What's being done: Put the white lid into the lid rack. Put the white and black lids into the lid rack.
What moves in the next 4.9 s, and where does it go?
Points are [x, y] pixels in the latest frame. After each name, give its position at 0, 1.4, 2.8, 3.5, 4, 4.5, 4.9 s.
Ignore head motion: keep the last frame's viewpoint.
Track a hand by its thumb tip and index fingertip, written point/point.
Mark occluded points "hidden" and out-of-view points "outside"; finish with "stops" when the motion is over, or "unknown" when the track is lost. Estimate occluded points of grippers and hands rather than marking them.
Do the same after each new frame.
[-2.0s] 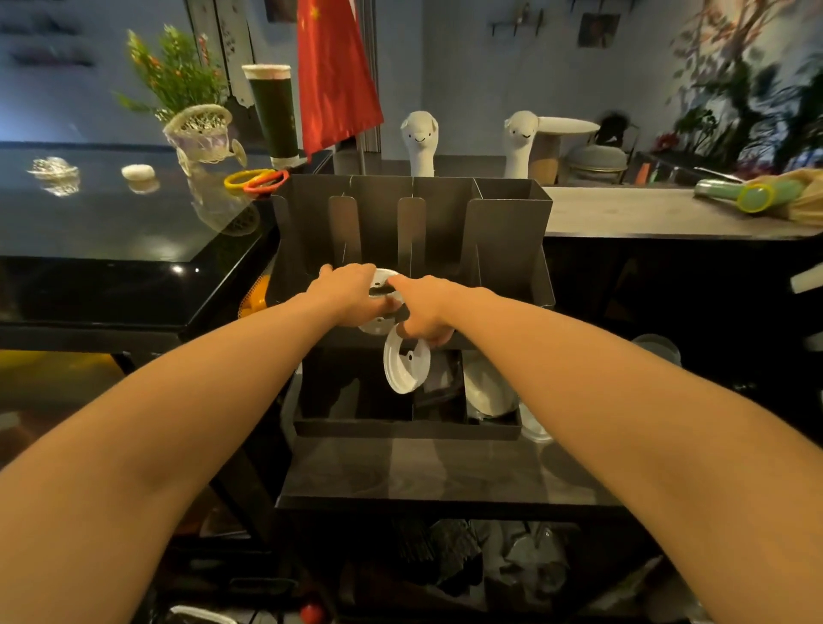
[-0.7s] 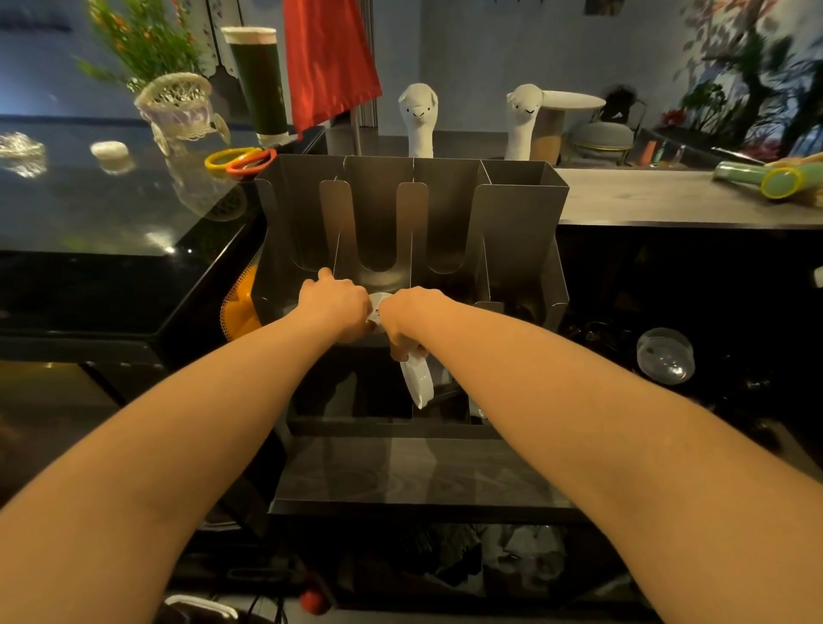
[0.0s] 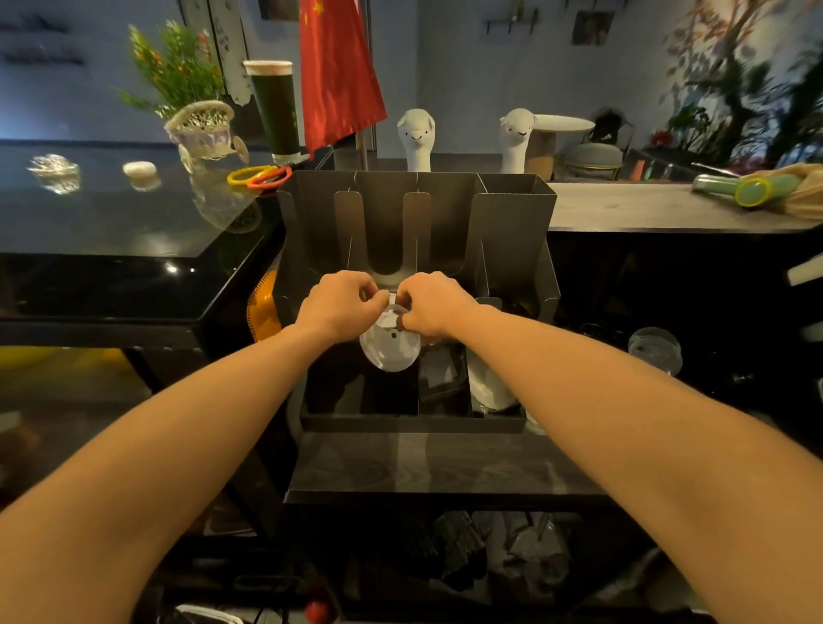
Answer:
white cup lid: [390, 344] [388, 303] [381, 314] stops
white cup lid: hidden hidden hidden [607, 410] [601, 411] [602, 407] [604, 385]
left hand: [387, 290]/[377, 303] [398, 316]/[385, 299] [479, 358]/[466, 358] [603, 442]/[594, 424] [587, 428]/[584, 407] [589, 417]/[586, 400] [590, 399]/[588, 393]
right hand: [399, 318]/[398, 311] [396, 296]/[403, 299] [495, 364]/[493, 344] [644, 459]/[646, 438] [639, 464]/[632, 451] [636, 452]/[638, 445] [623, 444]/[641, 439]

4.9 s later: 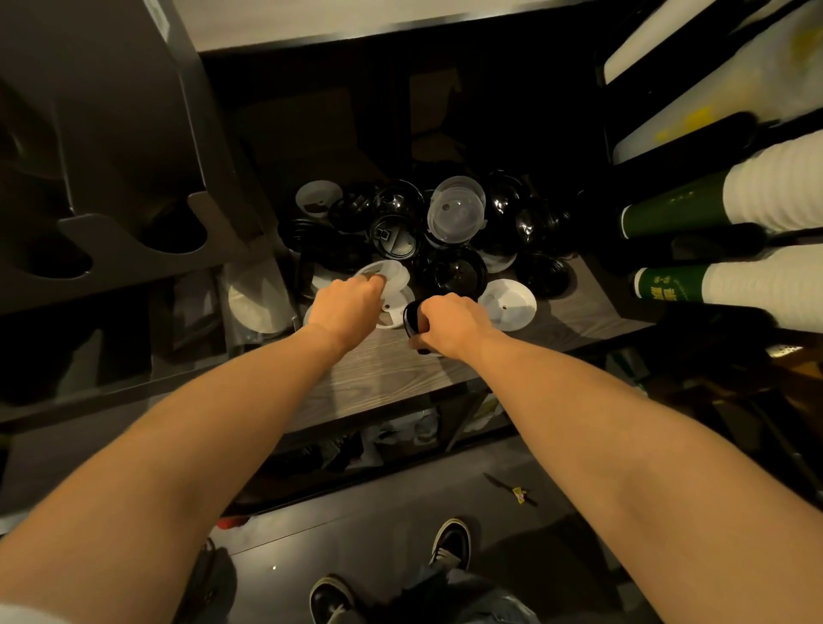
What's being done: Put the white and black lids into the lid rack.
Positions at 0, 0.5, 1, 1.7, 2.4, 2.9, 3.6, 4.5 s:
white cup lid: [385, 275] [363, 283] [340, 285] [106, 361] outside outside outside outside
black cup lid: [415, 324] [397, 328] [388, 320] [188, 377] [17, 368] [68, 315] [87, 312] outside
left hand: [371, 297]/[372, 288] [355, 304]/[354, 289] [325, 300]/[327, 281] [95, 349]/[91, 344] outside outside outside outside
right hand: [409, 341]/[427, 331] [388, 322]/[405, 320] [361, 294]/[375, 279] [133, 343]/[121, 311] outside outside outside/[3, 280] outside

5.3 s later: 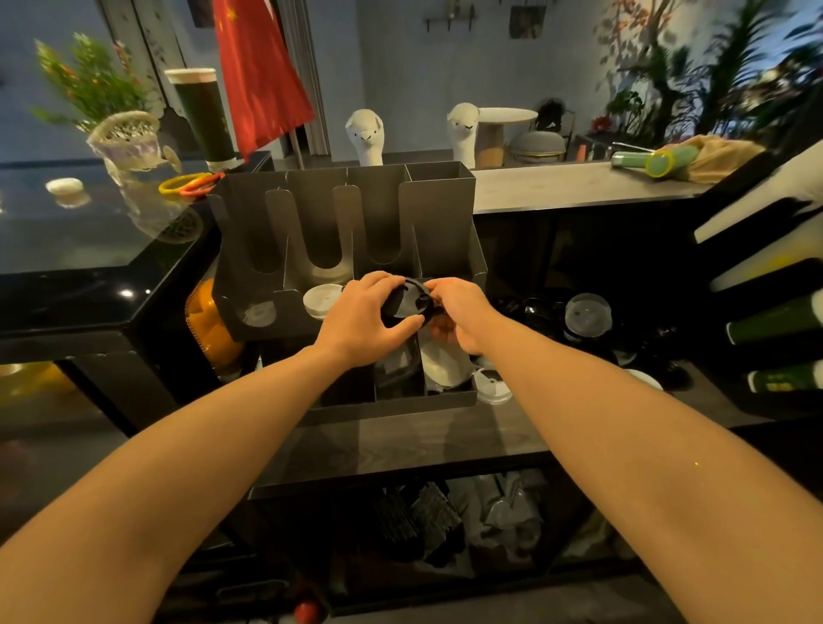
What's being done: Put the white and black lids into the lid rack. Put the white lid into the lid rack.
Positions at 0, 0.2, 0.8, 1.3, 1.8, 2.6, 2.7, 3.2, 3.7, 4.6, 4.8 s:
black cup lid: [408, 304] [392, 276] [393, 266] [393, 286] stops
left hand: [421, 317]/[404, 275] [403, 297]/[385, 249] [397, 278]/[385, 254] [401, 301]/[384, 293] [397, 304]/[390, 295] [391, 292]/[384, 284] [398, 312]/[391, 306] [482, 399]/[475, 391] [551, 413]/[541, 384] [528, 391]/[525, 386] [530, 367]/[529, 368]
right hand: [433, 297]/[416, 291] [419, 271]/[411, 261] [403, 273]/[400, 268] [401, 287]/[408, 286] [402, 288]/[411, 287] [411, 294]/[407, 276] [421, 311]/[416, 295] [525, 404]/[525, 387] [583, 417]/[584, 398] [579, 405]/[576, 404] [566, 401]/[567, 401]

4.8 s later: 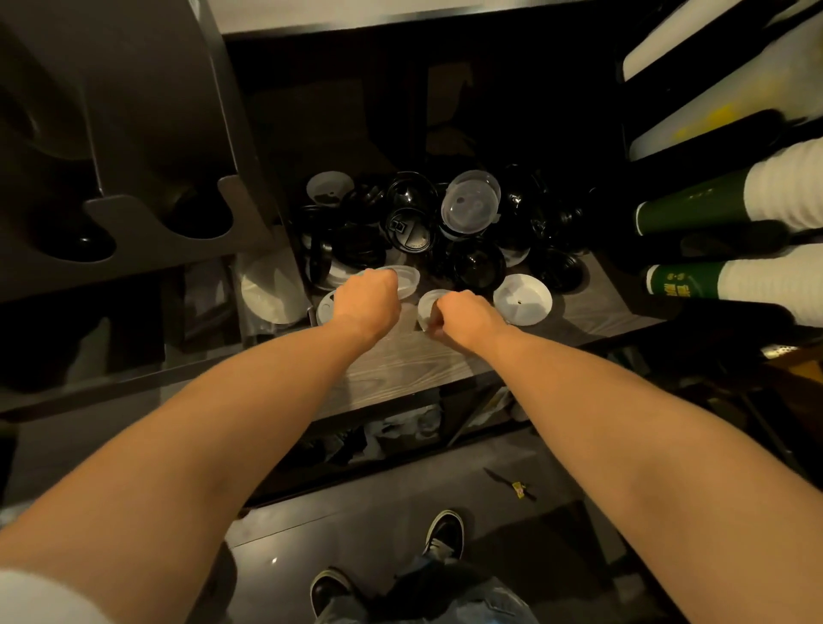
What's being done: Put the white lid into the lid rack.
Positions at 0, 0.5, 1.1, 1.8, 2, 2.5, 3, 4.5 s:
white cup lid: [400, 279] [379, 265] [328, 293] outside outside outside outside outside
white cup lid: [433, 309] [408, 284] [380, 323] [123, 384] [32, 377] [24, 321] [67, 293] outside
left hand: [383, 293]/[381, 294] [371, 281]/[362, 279] [310, 268]/[302, 297] [42, 359]/outside outside outside outside outside
right hand: [430, 329]/[435, 325] [408, 303]/[420, 295] [366, 256]/[390, 298] [9, 271]/[88, 332] outside outside outside outside

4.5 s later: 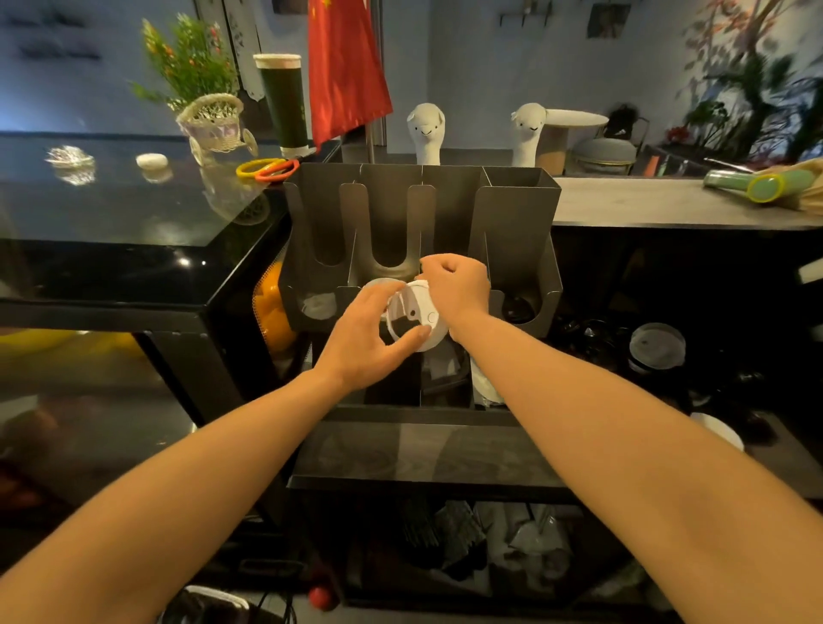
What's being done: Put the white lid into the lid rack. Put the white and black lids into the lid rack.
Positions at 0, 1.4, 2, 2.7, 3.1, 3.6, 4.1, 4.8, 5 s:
white cup lid: [415, 316] [386, 286] [385, 291] [389, 298] stops
white cup lid: [617, 424] [617, 424] [617, 424] [617, 424] [617, 424] [617, 424] [619, 421] [629, 405] [627, 392]
black cup lid: [669, 397] [669, 397] [669, 397] [669, 397] [669, 397] [669, 397] [662, 391] [663, 381] [656, 369]
left hand: [426, 325]/[409, 284] [393, 302]/[377, 287] [392, 306]/[368, 298] [402, 305]/[394, 303] [524, 392]/[515, 385] [624, 430]/[616, 406] [638, 447]/[607, 410] [646, 430]/[624, 377] [641, 418]/[629, 369]
right hand: [429, 262]/[419, 277] [401, 289]/[414, 296] [403, 302]/[405, 302] [431, 310]/[429, 294] [551, 390]/[545, 371] [686, 422]/[695, 410] [654, 415]/[667, 399] [645, 392]/[674, 377] [640, 371]/[661, 345]

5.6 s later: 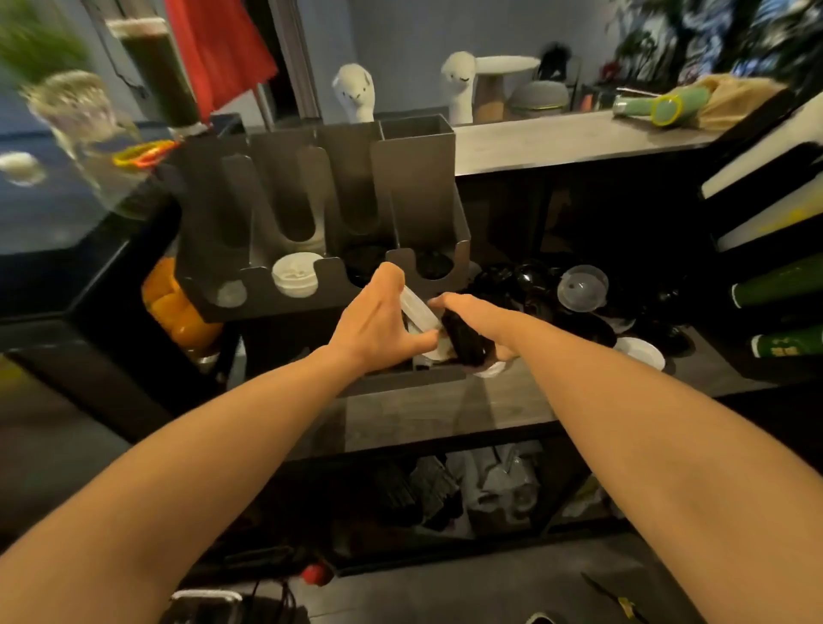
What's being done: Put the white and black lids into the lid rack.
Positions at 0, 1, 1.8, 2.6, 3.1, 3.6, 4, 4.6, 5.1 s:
white cup lid: [419, 313] [276, 243] [294, 265] [277, 260] stops
black cup lid: [465, 336] [327, 268] hidden [346, 291] [356, 318] [362, 247] [362, 233] [362, 252] [363, 255]
left hand: [438, 335]/[406, 290] [294, 267]/[283, 230] [298, 281]/[285, 266] [322, 316]/[308, 263] [368, 346]/[344, 279] [374, 270]/[348, 215] [377, 246]/[348, 228] [371, 264]/[346, 273] [358, 258]/[349, 255]
right hand: [428, 303]/[432, 326] [273, 271]/[292, 268] [301, 312]/[305, 285] [301, 274]/[313, 259] [355, 289]/[354, 298] [388, 231]/[385, 233] [372, 222]/[366, 216] [370, 257]/[380, 250] [368, 251]/[377, 246]

